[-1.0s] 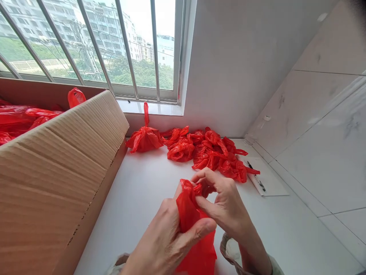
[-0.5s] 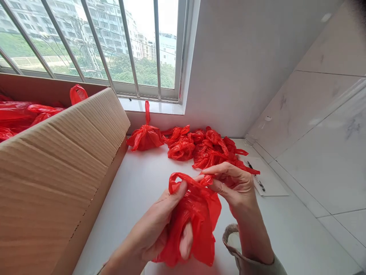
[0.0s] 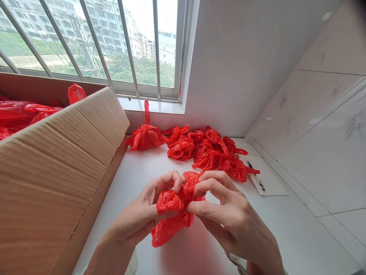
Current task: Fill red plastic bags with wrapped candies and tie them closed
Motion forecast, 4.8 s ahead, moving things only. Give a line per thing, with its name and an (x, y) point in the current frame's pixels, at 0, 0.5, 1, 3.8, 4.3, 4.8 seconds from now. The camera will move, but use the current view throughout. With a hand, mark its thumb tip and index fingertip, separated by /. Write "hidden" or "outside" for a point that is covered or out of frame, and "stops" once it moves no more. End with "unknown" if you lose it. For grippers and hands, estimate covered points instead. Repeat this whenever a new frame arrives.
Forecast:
red plastic bag: (177, 208) (185, 214) (188, 229) (138, 153) (141, 155) (141, 155)
red plastic bag: (181, 148) (181, 148) (181, 148) (181, 148) (175, 149) (174, 174)
right hand: (201, 209)/(187, 217) (186, 213)/(179, 183) (186, 194)/(178, 200) (158, 153)/(153, 149) (187, 153)/(186, 142) (188, 169)/(181, 167)

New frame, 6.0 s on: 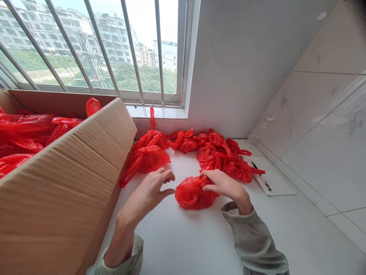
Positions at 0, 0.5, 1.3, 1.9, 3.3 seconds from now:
left hand: (173, 186)/(175, 184) (186, 180)/(178, 186) (183, 182)/(181, 185) (177, 179)/(172, 179) (175, 215)/(179, 189)
right hand: (207, 187)/(202, 182) (210, 180)/(200, 177) (204, 180)/(204, 184) (216, 172)/(220, 174) (228, 185)/(216, 168)

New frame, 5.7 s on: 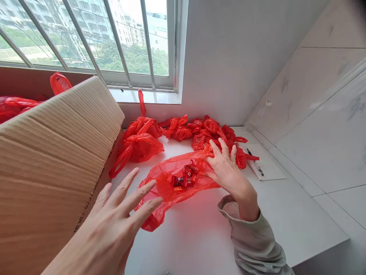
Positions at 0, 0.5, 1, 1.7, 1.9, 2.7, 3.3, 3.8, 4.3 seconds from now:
left hand: (129, 227)/(161, 203) (169, 202)/(170, 213) (158, 190)/(154, 201) (164, 207)/(171, 176) (169, 190)/(176, 187) (166, 196)/(177, 170) (175, 184)/(180, 180) (181, 179)/(186, 170) (190, 175)/(187, 181)
right hand: (207, 172)/(205, 165) (205, 177)/(200, 167) (219, 176)/(223, 170) (205, 179)/(202, 165) (194, 178)/(192, 177) (201, 182)/(199, 160) (198, 172)/(190, 162) (198, 166)/(192, 167) (193, 169)/(189, 171)

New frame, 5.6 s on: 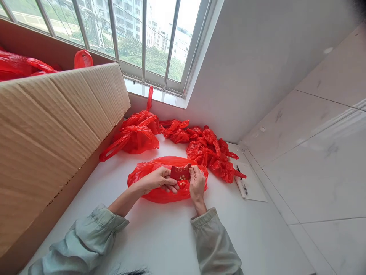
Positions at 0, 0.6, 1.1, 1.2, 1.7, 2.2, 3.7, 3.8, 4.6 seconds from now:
red candy packet with gold characters: (181, 173) (179, 170) (177, 166) (180, 167) (183, 172) (179, 178) stops
left hand: (181, 183)/(178, 186) (183, 172)/(181, 177) (176, 171)/(181, 163) (175, 177)/(183, 163) (180, 168)/(177, 160) (183, 171)/(178, 174) (182, 169)/(178, 173) (182, 169)/(178, 173) (183, 173)/(179, 171)
right hand: (192, 167)/(188, 174) (189, 169)/(185, 174) (178, 174)/(179, 170) (174, 175)/(178, 169) (191, 169)/(188, 171) (185, 171)/(182, 174) (185, 170)/(187, 177) stops

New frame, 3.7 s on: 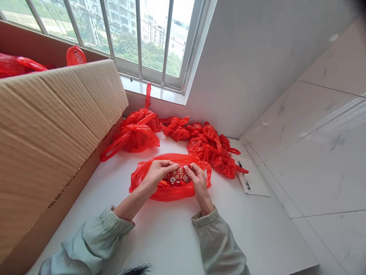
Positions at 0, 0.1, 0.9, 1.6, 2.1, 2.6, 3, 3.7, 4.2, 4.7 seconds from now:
red candy packet with gold characters: (179, 176) (179, 176) (182, 175) (183, 167) (189, 163) (173, 168) (174, 169) hidden hidden hidden
left hand: (183, 167)/(179, 171) (183, 167)/(179, 171) (184, 171)/(180, 169) (181, 173)/(175, 170) (165, 172)/(171, 169) (159, 168)/(173, 162) (167, 173)/(174, 177) (166, 177)/(168, 177) (171, 178)/(170, 176) (168, 179)/(167, 179)
right hand: (186, 168)/(188, 174) (186, 168)/(188, 175) (189, 166)/(191, 174) (189, 166)/(189, 167) (194, 165)/(194, 165) unknown

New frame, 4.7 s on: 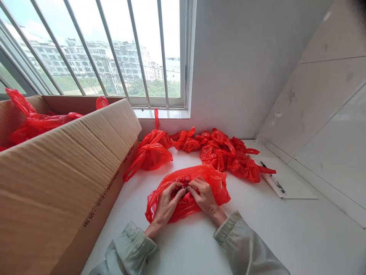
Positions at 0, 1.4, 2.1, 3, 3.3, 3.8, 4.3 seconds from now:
small red candy with white label: hidden hidden (195, 186) (188, 187) (186, 188) stops
right hand: (188, 185)/(189, 193) (189, 182)/(194, 192) (199, 177)/(197, 180) (188, 191)/(185, 180) (185, 191)/(186, 177) (186, 187)/(187, 179) (188, 185)/(190, 181)

